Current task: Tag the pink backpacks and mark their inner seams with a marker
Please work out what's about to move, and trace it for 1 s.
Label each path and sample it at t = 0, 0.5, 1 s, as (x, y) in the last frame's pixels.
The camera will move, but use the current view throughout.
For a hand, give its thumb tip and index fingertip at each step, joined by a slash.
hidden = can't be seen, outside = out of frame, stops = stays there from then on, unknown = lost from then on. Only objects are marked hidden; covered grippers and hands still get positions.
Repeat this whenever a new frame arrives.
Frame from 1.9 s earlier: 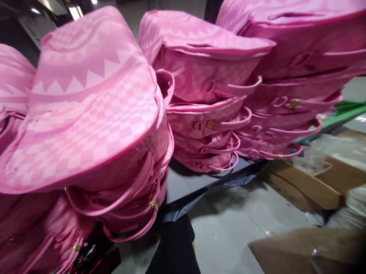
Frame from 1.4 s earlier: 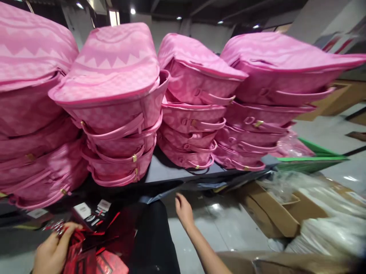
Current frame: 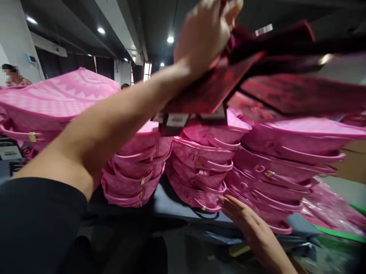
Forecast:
bundle of red and black hang tags: hidden (154, 89) (246, 75)
right hand: (242, 207)/(226, 196) (224, 173)/(219, 172) (209, 134)/(213, 124)

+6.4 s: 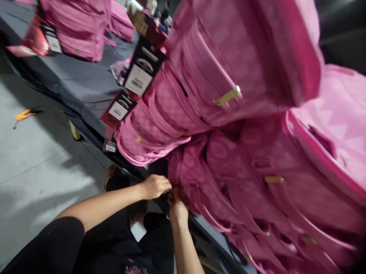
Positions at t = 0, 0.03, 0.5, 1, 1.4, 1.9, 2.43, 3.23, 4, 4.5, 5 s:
left hand: (168, 188)/(170, 190) (168, 187)/(171, 190) (163, 185)/(170, 187) (164, 186)/(167, 187) (166, 186)/(166, 188) (161, 187)/(168, 190) (165, 180)/(167, 182) (164, 187)/(168, 190) (165, 189)/(168, 190) stops

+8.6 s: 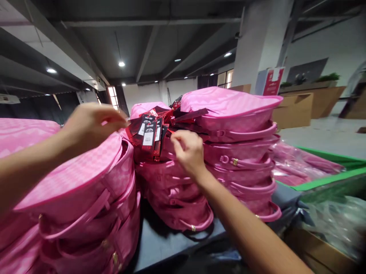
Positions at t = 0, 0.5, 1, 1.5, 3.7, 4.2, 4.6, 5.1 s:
left hand: (131, 125)/(131, 125) (159, 111)/(158, 112) unknown
right hand: (171, 142)/(168, 143) (167, 107)/(166, 113) unknown

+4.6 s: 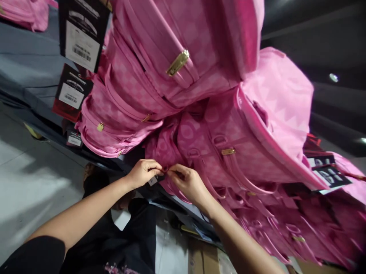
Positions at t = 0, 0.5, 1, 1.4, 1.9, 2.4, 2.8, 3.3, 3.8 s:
black and red hang tag: (154, 179) (158, 177) (158, 177) (156, 181) (157, 185) (159, 186) (160, 189) (162, 192) (170, 197)
left hand: (160, 170)/(164, 173) (155, 170)/(160, 177) (156, 173)/(157, 178) (155, 173)/(154, 177) (157, 176)/(158, 181) (159, 175)/(158, 173) stops
right hand: (169, 172)/(166, 175) (170, 176)/(167, 181) (167, 177)/(163, 180) (166, 180)/(161, 178) (167, 179)/(164, 178) (169, 177)/(166, 176) (169, 178)/(166, 177) (170, 179)/(167, 177) (172, 181)/(169, 179)

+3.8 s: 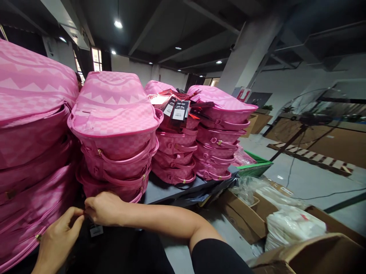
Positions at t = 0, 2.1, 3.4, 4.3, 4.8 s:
black and red hang tag: hidden hidden outside (69, 218) (71, 215)
right hand: (85, 214)/(87, 213) (196, 104)/(191, 101) (124, 168)/(118, 162) (101, 178)/(100, 178) (100, 175)/(98, 178)

